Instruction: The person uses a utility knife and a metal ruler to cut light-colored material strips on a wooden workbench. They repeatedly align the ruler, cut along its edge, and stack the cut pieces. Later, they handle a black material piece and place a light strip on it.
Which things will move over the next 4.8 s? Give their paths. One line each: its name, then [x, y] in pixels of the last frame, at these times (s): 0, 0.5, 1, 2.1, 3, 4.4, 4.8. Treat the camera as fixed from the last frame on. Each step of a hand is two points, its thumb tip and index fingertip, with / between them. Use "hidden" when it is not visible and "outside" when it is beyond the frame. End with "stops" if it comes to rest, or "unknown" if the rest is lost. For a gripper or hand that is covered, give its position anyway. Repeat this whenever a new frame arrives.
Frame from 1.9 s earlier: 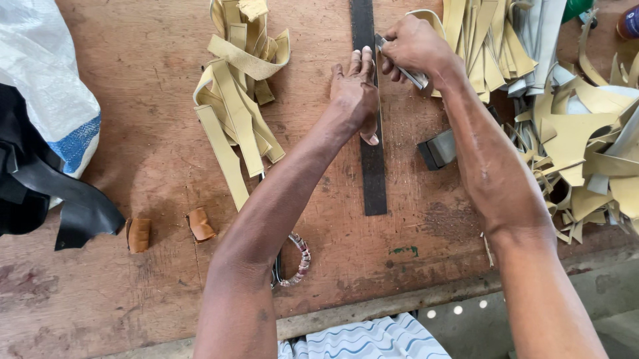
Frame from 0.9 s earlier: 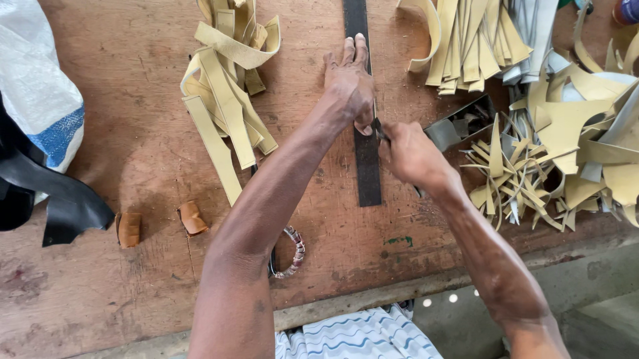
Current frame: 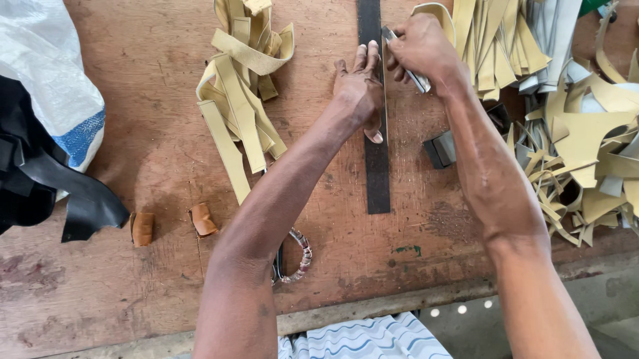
utility knife: [406, 60] [410, 75] [426, 65] [428, 128] [412, 156] [403, 204] [399, 205]
dark metal ruler: [374, 105] [374, 106] [372, 102] [372, 108] [373, 109] [334, 91] [334, 91]
beige material strip: hidden hidden hidden hidden hidden [421, 36] [446, 27]
thin beige offcut sliver: hidden hidden hidden [389, 116] [407, 109] hidden hidden
left hand: [378, 144]/[378, 55] [379, 142]/[377, 50] [376, 141]/[370, 54] [374, 142]/[368, 53] [370, 137]/[367, 66] [408, 49]/[406, 32] [421, 42]/[441, 9]
right hand: [397, 42]/[387, 48] [393, 62]/[392, 71] [415, 70]/[416, 52] [414, 125]/[416, 124] [410, 158]/[411, 159] [387, 200]/[392, 192] [385, 203]/[390, 187]

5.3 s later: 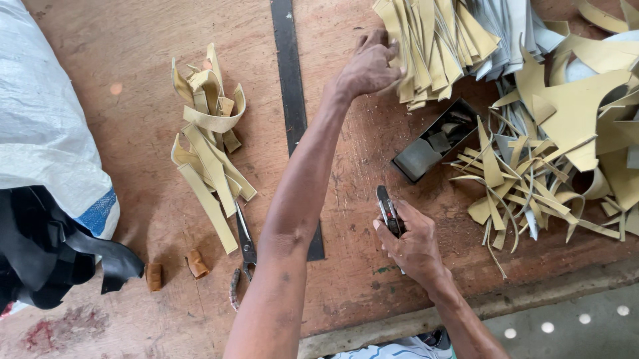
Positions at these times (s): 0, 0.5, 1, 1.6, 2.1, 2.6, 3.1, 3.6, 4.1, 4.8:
utility knife: [390, 222] [389, 222] [392, 221] [400, 209] [396, 207] [395, 208] [394, 207] [396, 208] [371, 236] [381, 243]
dark metal ruler: [296, 126] [296, 126] [296, 126] [296, 126] [296, 126] [296, 126] [296, 126] [296, 126] [296, 126] [324, 131]
left hand: [400, 76]/[396, 56] [421, 91]/[393, 32] [413, 67]/[387, 18] [328, 228]/[299, 205] [332, 224]/[302, 207] [331, 225]/[300, 203] [330, 226]/[300, 202] [330, 230]/[301, 203] [327, 233]/[296, 203] [349, 216]/[344, 182]
right hand: [376, 222]/[380, 216] [375, 222]/[378, 216] [376, 221]/[380, 211] [386, 209]/[384, 184] [383, 206]/[381, 183] [383, 204]/[379, 184] [383, 205]/[379, 182] [385, 206]/[381, 184] [355, 238]/[351, 207] [362, 233]/[359, 206]

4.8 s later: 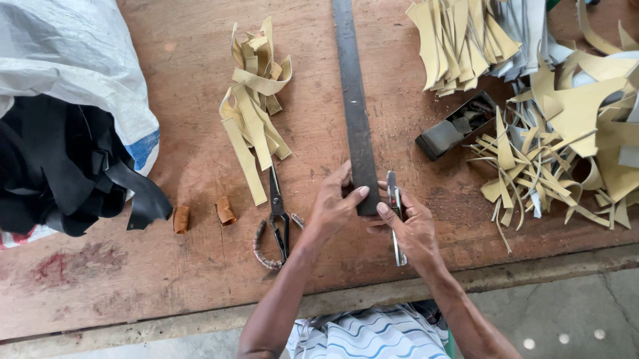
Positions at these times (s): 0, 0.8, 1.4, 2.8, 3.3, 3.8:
utility knife: [395, 217] [413, 213] stops
dark metal ruler: [356, 108] [373, 112] stops
beige material strip: [256, 130] [254, 124] [257, 133] [348, 167] stops
left hand: [367, 191]/[366, 160] [273, 147]/[257, 142] [244, 138]/[241, 139] [362, 208]/[342, 160] stops
right hand: [379, 205]/[378, 183] [398, 200]/[398, 192] [397, 199]/[394, 183] stops

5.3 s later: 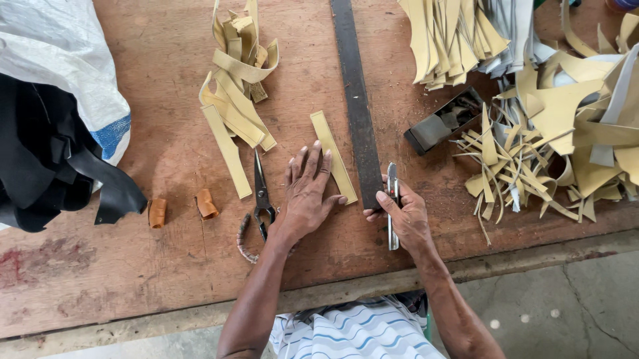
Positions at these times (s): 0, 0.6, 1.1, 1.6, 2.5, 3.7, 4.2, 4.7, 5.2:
left hand: [346, 199]/[327, 151] [346, 199]/[327, 151] [311, 158]/[303, 135] [311, 166]/[304, 139] stops

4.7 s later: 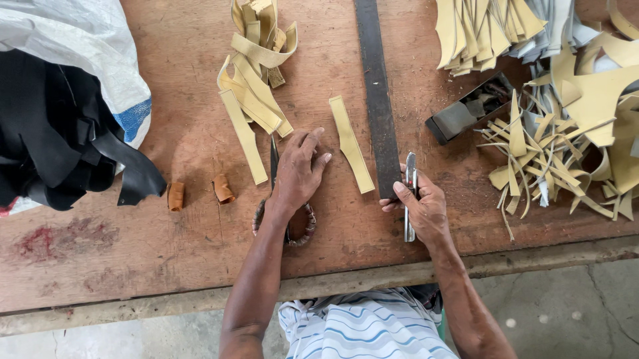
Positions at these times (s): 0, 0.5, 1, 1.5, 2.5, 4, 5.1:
dark metal ruler: [378, 99] [378, 98] [378, 98] [378, 99] [370, 75] [371, 68] [373, 69]
left hand: [329, 156]/[321, 128] [328, 155]/[321, 129] [340, 158]/[324, 119] [360, 174]/[354, 139] stops

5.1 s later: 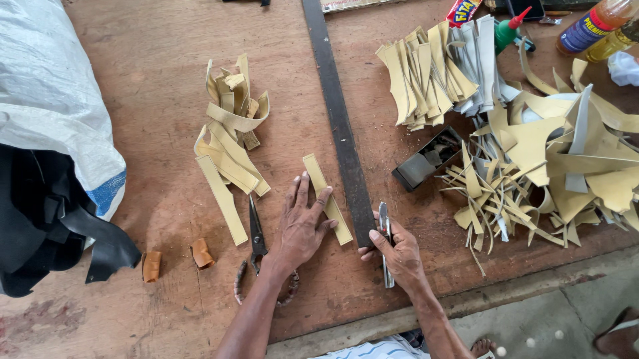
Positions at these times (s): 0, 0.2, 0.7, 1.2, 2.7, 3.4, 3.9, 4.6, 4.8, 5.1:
dark metal ruler: [340, 125] [342, 126] [345, 126] [345, 129] [353, 132] [352, 136] stops
beige material strip: [327, 199] [330, 198] [331, 189] [331, 187] [318, 186] [316, 187] stops
left hand: [336, 223]/[330, 189] [338, 223]/[319, 179] [338, 213]/[317, 166] [336, 209]/[319, 163] [317, 204]/[308, 169] [317, 206]/[306, 172] [309, 206]/[299, 170] stops

